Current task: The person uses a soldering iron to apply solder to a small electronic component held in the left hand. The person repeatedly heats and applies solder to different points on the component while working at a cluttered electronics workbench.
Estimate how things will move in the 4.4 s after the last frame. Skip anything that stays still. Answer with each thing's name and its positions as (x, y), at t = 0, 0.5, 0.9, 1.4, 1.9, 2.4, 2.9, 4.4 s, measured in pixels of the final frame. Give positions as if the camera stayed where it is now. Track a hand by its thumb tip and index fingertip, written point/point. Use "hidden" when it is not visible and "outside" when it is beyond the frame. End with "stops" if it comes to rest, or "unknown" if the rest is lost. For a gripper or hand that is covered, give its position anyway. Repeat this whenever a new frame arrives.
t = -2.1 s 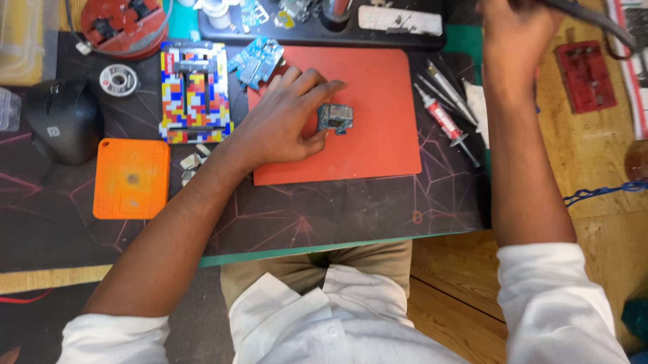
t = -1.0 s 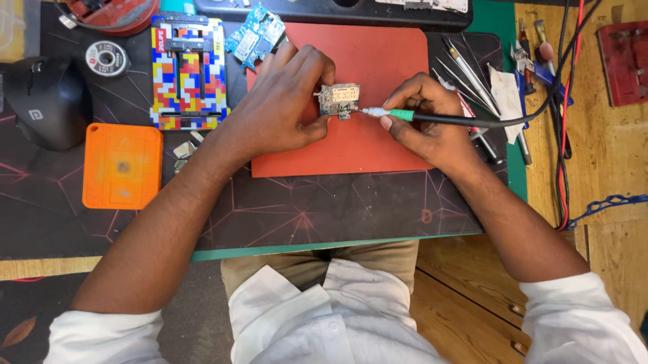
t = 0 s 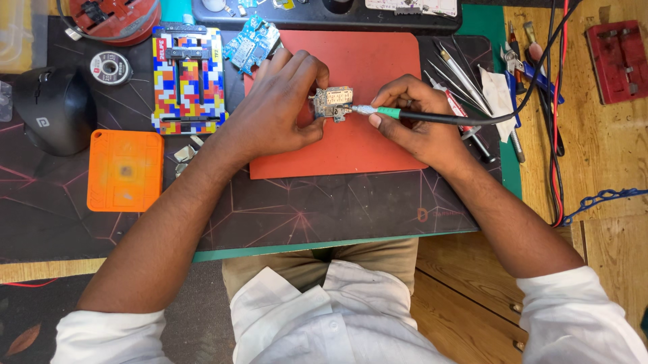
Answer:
left hand: (317, 123)/(319, 86) (318, 123)/(318, 84) (317, 123)/(318, 85) (318, 123)/(318, 85) (316, 124)/(317, 86) (317, 122)/(317, 85) (315, 121)/(318, 83) (325, 122)/(339, 71)
right hand: (373, 120)/(379, 107) (372, 121)/(378, 108) (372, 123)/(378, 111) (375, 119)/(382, 108) (377, 116)/(383, 104) (375, 117)/(382, 106) (372, 117)/(379, 104) outside

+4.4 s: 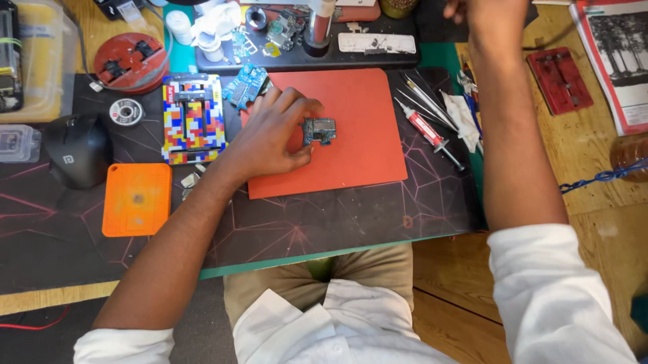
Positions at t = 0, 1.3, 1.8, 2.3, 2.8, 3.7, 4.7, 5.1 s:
soldering iron with green collar: hidden hidden outside (476, 23) (448, 9) (448, 6) (464, 10) (451, 10)
right hand: outside outside/(435, 1) outside (476, 16)/(464, 7) outside outside/(437, 9) (430, 1)/(433, 11) (424, 6)/(434, 9)

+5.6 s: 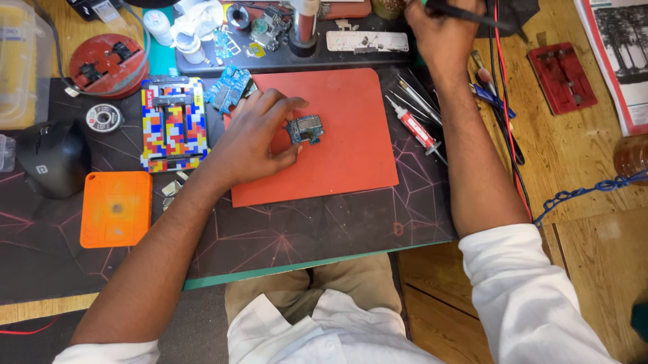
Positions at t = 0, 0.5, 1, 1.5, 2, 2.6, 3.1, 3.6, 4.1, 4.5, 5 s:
soldering iron with green collar: (438, 6) (456, 12) (454, 13) (466, 13) (465, 16) (455, 17) (445, 17) (471, 14) (430, 65) (392, 110) (367, 138)
left hand: (297, 151)/(303, 104) (297, 149)/(303, 102) (297, 148)/(302, 102) (297, 149)/(302, 104) (298, 149)/(303, 103) (297, 148)/(303, 106) (298, 150)/(303, 108) (296, 150)/(300, 108) (292, 149)/(296, 97) (291, 147)/(283, 120) (288, 148)/(283, 119)
right hand: outside/(425, 5) outside/(425, 10) outside/(425, 8) (412, 2)/(426, 8) (417, 9)/(433, 6) unknown

